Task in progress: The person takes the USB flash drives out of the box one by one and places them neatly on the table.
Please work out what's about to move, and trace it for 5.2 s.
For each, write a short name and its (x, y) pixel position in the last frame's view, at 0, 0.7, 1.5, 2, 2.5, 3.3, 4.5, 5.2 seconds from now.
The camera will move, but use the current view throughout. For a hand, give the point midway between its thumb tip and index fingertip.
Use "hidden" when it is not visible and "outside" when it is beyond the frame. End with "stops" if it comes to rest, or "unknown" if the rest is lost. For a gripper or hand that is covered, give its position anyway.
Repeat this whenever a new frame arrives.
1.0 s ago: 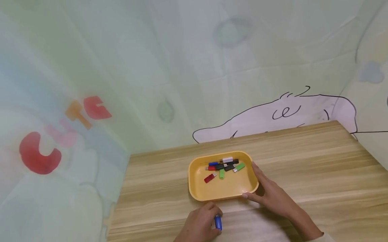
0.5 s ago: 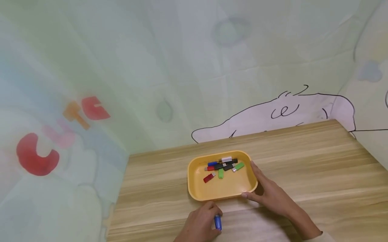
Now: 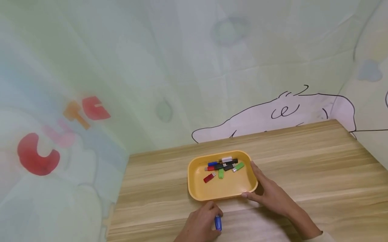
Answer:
left hand: (215, 224) (215, 222) (213, 207) (208, 194) (202, 184) (201, 180) (203, 181) (206, 181)

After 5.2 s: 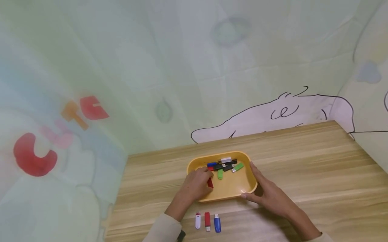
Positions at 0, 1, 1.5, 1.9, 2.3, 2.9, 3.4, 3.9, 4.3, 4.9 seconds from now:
dark red USB flash drive: (210, 182) (210, 184) (211, 184) (214, 186) (216, 189) (217, 193) (220, 199) (223, 205) (225, 211) (225, 214)
left hand: (205, 181) (206, 182) (208, 183) (210, 184) (212, 186) (214, 192) (217, 198) (220, 203) (221, 208) (222, 212)

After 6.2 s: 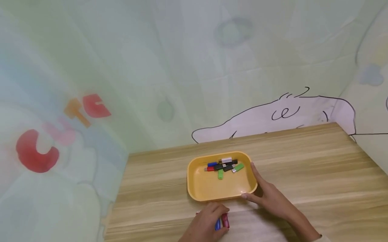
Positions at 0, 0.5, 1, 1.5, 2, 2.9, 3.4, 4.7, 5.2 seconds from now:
left hand: (222, 219) (222, 218) (222, 220) (222, 220) (222, 218) (216, 195) (211, 183) (211, 171) (212, 174)

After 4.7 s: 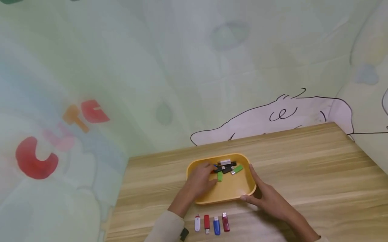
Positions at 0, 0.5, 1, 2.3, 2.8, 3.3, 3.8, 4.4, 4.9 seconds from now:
black USB flash drive: (219, 169) (219, 170) (218, 172) (218, 177) (218, 177) (219, 177) (220, 178) (222, 180) (224, 183)
left hand: (210, 174) (211, 177) (213, 182) (213, 175) (213, 177) (214, 174) (214, 176) (217, 180) (219, 183)

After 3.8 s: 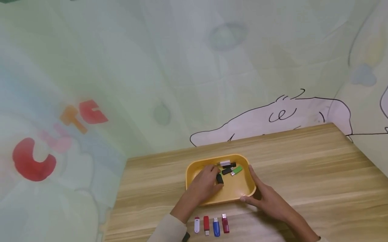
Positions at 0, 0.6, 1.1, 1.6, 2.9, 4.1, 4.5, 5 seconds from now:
black USB flash drive: (219, 179) (222, 181) (224, 184) (226, 187) (230, 203) (235, 218) (235, 222) (234, 223)
left hand: (214, 177) (216, 181) (219, 184) (221, 186) (226, 203) (231, 219) (231, 223) (230, 223)

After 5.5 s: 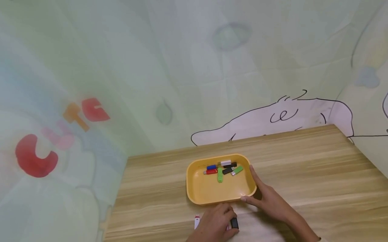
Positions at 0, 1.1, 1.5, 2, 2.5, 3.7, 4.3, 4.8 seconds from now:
left hand: (230, 224) (231, 224) (230, 222) (226, 209) (221, 197) (213, 181) (213, 176) (215, 174)

